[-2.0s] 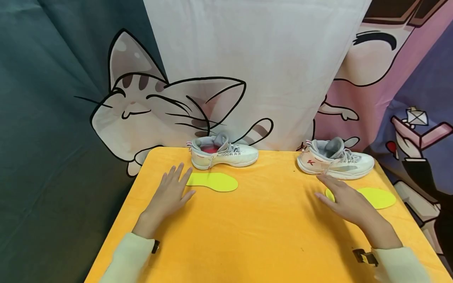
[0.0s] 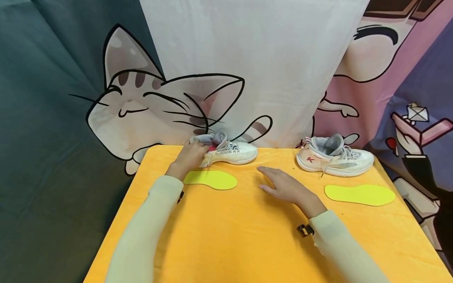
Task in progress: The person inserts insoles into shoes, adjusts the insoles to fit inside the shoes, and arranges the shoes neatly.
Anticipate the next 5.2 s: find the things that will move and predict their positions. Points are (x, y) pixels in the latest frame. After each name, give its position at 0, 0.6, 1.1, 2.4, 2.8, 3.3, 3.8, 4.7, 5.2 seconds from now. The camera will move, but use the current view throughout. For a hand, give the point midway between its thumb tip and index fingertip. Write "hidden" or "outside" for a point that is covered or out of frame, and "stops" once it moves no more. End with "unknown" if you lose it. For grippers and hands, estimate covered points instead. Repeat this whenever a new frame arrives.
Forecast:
white sneaker with red interior: (223, 152) (223, 151) (228, 152) (252, 181) (255, 189) (255, 190) stops
left hand: (206, 153) (205, 153) (211, 154) (241, 193) (244, 201) (244, 194) (233, 173) (238, 183) (236, 186)
right hand: (258, 178) (256, 177) (252, 169) (258, 184) (260, 192) (260, 193) (261, 193) (268, 192) (267, 190)

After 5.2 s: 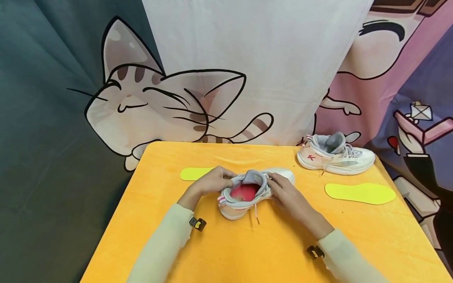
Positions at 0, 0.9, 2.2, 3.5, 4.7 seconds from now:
left hand: (236, 183) (240, 204) (247, 186) (254, 185) (257, 181)
right hand: (267, 188) (262, 181) (274, 182) (270, 194) (268, 179)

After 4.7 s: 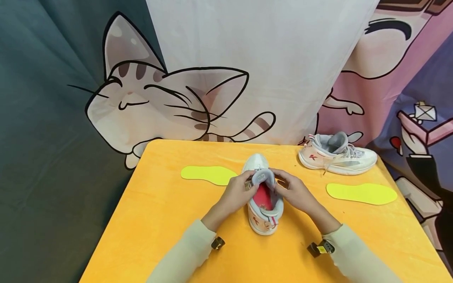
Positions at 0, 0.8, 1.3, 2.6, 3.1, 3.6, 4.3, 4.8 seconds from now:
left hand: (259, 180) (255, 172) (257, 169) (266, 161) (267, 162) (267, 166) (259, 181) (262, 175)
right hand: (269, 178) (269, 177) (270, 189) (270, 194) (270, 198) (272, 190) (269, 178) (271, 194)

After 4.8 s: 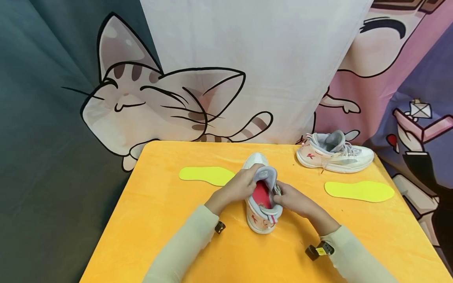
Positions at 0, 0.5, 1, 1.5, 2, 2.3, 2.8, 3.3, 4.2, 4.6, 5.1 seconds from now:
left hand: (261, 175) (262, 167) (258, 166) (259, 171) (249, 179) (248, 179) (248, 180) (247, 182) (213, 181) (203, 170) (204, 172)
right hand: (270, 194) (270, 194) (267, 189) (269, 185) (268, 182) (268, 185) (272, 187) (270, 189) (286, 193) (290, 192) (294, 193)

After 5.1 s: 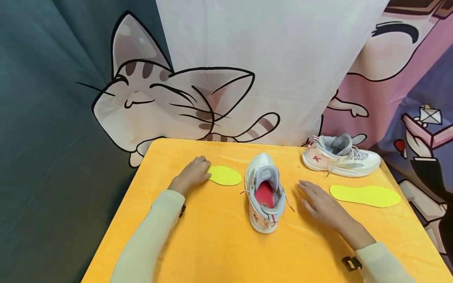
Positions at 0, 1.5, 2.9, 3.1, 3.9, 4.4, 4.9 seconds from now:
yellow insole: (214, 174) (215, 174) (223, 175) (229, 176) (255, 183) (265, 184) (267, 185)
left hand: (210, 171) (214, 170) (220, 170) (224, 171) (249, 177) (257, 178) (259, 178)
right hand: (300, 194) (306, 193) (301, 180) (297, 177) (278, 179) (277, 175) (279, 174)

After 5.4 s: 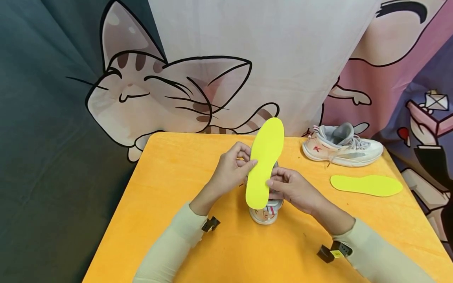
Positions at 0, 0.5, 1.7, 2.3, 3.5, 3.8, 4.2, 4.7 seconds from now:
yellow insole: (264, 164) (264, 166) (267, 175) (270, 168) (274, 160) (276, 159) (281, 156) (293, 154)
left hand: (255, 160) (255, 161) (248, 144) (249, 147) (253, 151) (253, 152) (250, 152) (239, 157)
right hand: (264, 181) (264, 184) (277, 189) (271, 166) (272, 159) (274, 158) (281, 157) (295, 156)

